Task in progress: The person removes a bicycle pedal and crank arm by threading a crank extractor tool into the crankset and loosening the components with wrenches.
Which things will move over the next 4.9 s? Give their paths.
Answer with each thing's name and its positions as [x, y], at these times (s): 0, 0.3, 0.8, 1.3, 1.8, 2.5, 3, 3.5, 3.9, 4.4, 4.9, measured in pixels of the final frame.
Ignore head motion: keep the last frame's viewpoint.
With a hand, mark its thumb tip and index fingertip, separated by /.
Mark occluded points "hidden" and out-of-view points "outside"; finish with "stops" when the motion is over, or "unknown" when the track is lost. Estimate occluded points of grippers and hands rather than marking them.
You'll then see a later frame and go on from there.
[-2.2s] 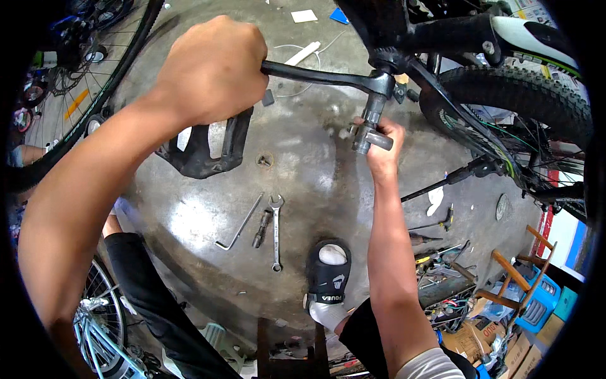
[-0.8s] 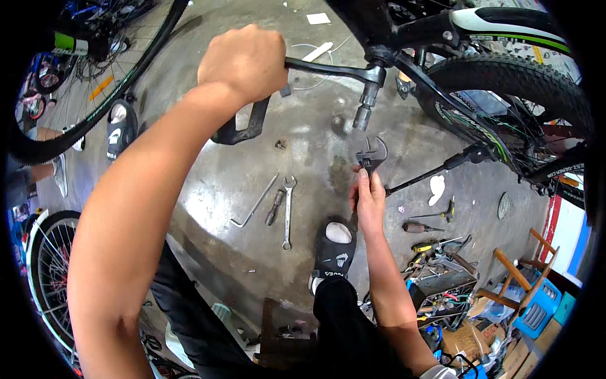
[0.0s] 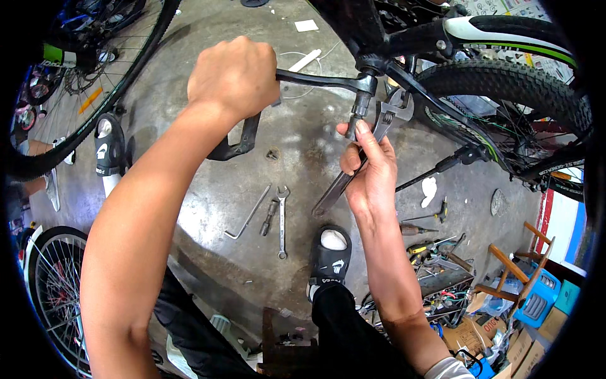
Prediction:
adjustable wrench: [365, 152] [373, 148] [388, 133] [373, 139] [366, 132] [359, 138] [357, 137] [360, 137] [369, 133] [381, 195] [326, 178]
black crank arm with pedal: [303, 79] [306, 80] [306, 79] [304, 78] [304, 77] [298, 78] [294, 78] [320, 79] [316, 76] [322, 79] [296, 79]
metal crank extractor: [358, 114] [360, 116] [360, 116] [360, 116] [357, 114] [351, 113] [349, 111] [351, 110] [341, 111] [381, 159] [356, 116]
left hand: [253, 79]/[251, 76] [259, 78]/[253, 77] [253, 80]/[251, 77] [256, 76]/[250, 74] [250, 78]/[248, 73] [245, 76]/[238, 78] [253, 75]/[248, 75] [292, 88]/[279, 85] [286, 84]/[279, 85] [296, 81]/[290, 81] [296, 157]/[291, 87]
right hand: [365, 125]/[359, 124] [372, 133]/[360, 137] [374, 136]/[377, 147] [357, 146]/[357, 143] [351, 138]/[352, 127] [363, 147]/[356, 152] [360, 147]/[356, 149] [361, 147]/[358, 153] [394, 158]/[400, 158] [443, 242]/[419, 189] [379, 149]/[386, 132]

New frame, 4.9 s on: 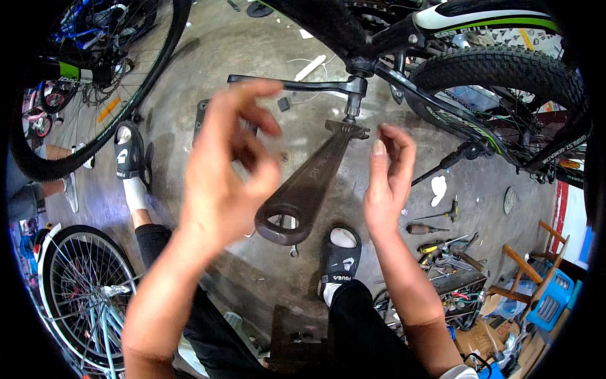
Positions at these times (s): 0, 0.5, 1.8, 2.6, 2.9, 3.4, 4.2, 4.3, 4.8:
adjustable wrench: [317, 171] [227, 137] [261, 239] [310, 134] [313, 141] [303, 136] [405, 178] [366, 189] [229, 207]
left hand: [291, 154]/[283, 93] [278, 128]/[277, 136] [250, 272]/[245, 247] [256, 164]/[277, 133] [255, 173]/[277, 147] [268, 155]/[282, 137] [405, 180]/[410, 177] [369, 184]/[369, 184] [223, 222]/[214, 214]
right hand: [374, 145]/[381, 130] [369, 126]/[349, 130] [364, 134]/[339, 139] [350, 153]/[333, 158] [353, 154]/[336, 159] [362, 136]/[345, 142] [464, 180]/[451, 177] [464, 176]/[450, 175] [344, 130]/[327, 127]

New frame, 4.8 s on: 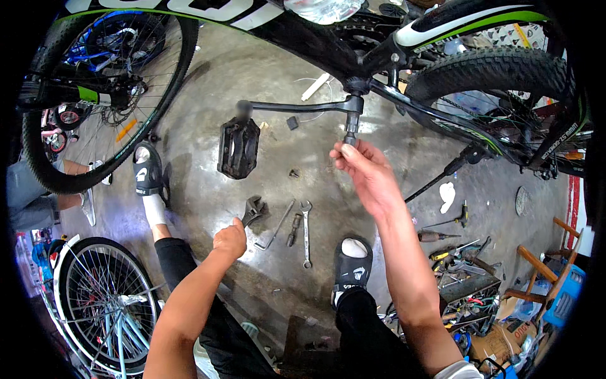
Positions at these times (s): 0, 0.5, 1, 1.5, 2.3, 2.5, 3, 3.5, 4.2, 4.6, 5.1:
silver combination wrench: [307, 235] [307, 235] [307, 235] [307, 235] [289, 206] [285, 142] [312, 119] [321, 116] [241, 188] [297, 119] [312, 113]
black crank arm with pedal: [298, 108] [298, 108] [298, 108] [298, 108] [298, 108] [298, 108] [298, 108] [298, 108] [385, 106] [415, 122] [410, 126]
left hand: [242, 234]/[234, 227] [243, 228]/[238, 225] [240, 230]/[235, 227] [255, 232]/[250, 223] [268, 225]/[268, 207] [252, 159]/[264, 146] [271, 127]/[288, 117] [229, 134]/[239, 114] [232, 208]/[233, 203] [264, 126]/[267, 117] [280, 113]/[285, 104]
right hand: [348, 145]/[334, 143] [369, 139]/[355, 142] [363, 125]/[342, 128] [363, 176]/[351, 178] [361, 177]/[351, 181] [364, 155]/[352, 157] [359, 125]/[334, 130] [370, 131]/[351, 132] [377, 205]/[321, 160] [479, 227]/[433, 171] [378, 245]/[368, 210]

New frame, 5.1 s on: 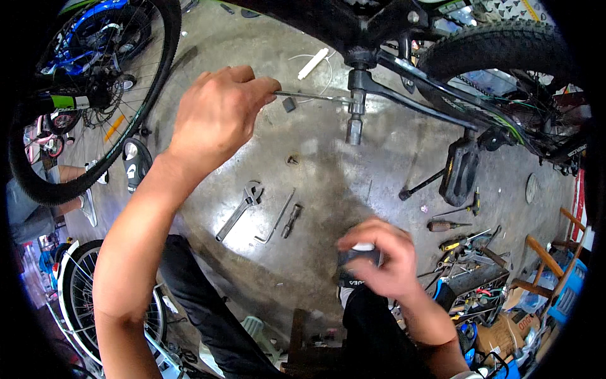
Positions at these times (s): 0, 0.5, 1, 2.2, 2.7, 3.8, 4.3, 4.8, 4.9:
silver combination wrench: [301, 96] [298, 91] [302, 97] [298, 94] [311, 107] [322, 108] [297, 97] [319, 111] [320, 112]
black crank arm with pedal: [421, 108] [382, 95] [379, 94] [381, 95] [380, 95] [373, 91] [366, 92] [370, 91] [374, 91]
metal crank extractor: [356, 117] [356, 117] [356, 117] [356, 117] [351, 118] [350, 120] [341, 118] [345, 120] [350, 120]
left hand: [263, 98]/[269, 87] [263, 92]/[268, 82] [286, 103]/[275, 95] [281, 103]/[250, 104] [293, 114]/[281, 118] [326, 99]/[314, 114] [287, 89]/[270, 96] [321, 108]/[313, 114] [323, 110]/[313, 114]
right hand: [385, 253]/[372, 209] [371, 120]/[394, 100] [366, 120]/[393, 102] [354, 117]/[394, 108] [348, 119]/[387, 112] [369, 102]/[374, 88] [370, 102]/[373, 95] [371, 100]/[376, 92] [374, 100]/[378, 92]

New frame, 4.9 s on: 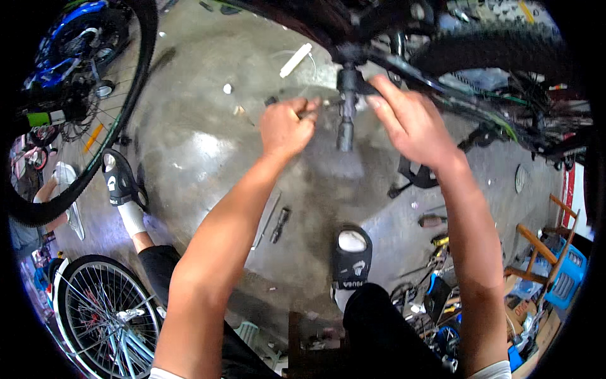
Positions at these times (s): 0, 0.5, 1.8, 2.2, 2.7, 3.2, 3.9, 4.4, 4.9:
silver combination wrench: [311, 111] [274, 94] hidden [364, 101] [278, 99] [330, 127] [307, 109] [358, 106] [313, 117]
metal crank extractor: [347, 121] [347, 121] hidden [367, 125] [343, 122] [342, 119] [338, 121] [331, 120] [320, 125]
left hand: [313, 109]/[303, 113] [229, 119]/[230, 94] [394, 112]/[389, 113] [308, 86]/[303, 83] [245, 110]/[218, 109] [339, 135]/[333, 134] [252, 137]/[257, 114] [311, 111]/[294, 104] [317, 124]/[315, 130]
right hand: [370, 99]/[374, 90] [371, 101]/[377, 93] [369, 102]/[374, 96] [358, 101]/[370, 99] [365, 103]/[375, 99] [372, 102]/[381, 100] [377, 106]/[387, 105] stops

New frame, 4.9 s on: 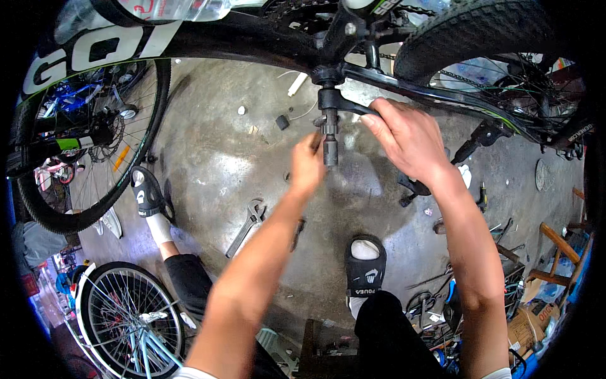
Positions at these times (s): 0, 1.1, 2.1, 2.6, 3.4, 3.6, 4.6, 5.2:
silver combination wrench: [319, 131] [281, 116] [378, 167] [233, 187] [231, 179] stops
black crank arm with pedal: [363, 110] [365, 109] [362, 112] [384, 116] stops
left hand: [323, 137]/[323, 143] [244, 133]/[253, 102] [376, 177]/[374, 176] [242, 211]/[225, 201] [254, 215]/[219, 193] stops
right hand: [366, 119]/[382, 117] [366, 118]/[384, 117] [372, 127]/[379, 112] [349, 117]/[312, 127] [343, 117]/[323, 127] [333, 118]/[324, 124] [339, 118]/[321, 126] [334, 120]/[323, 125]

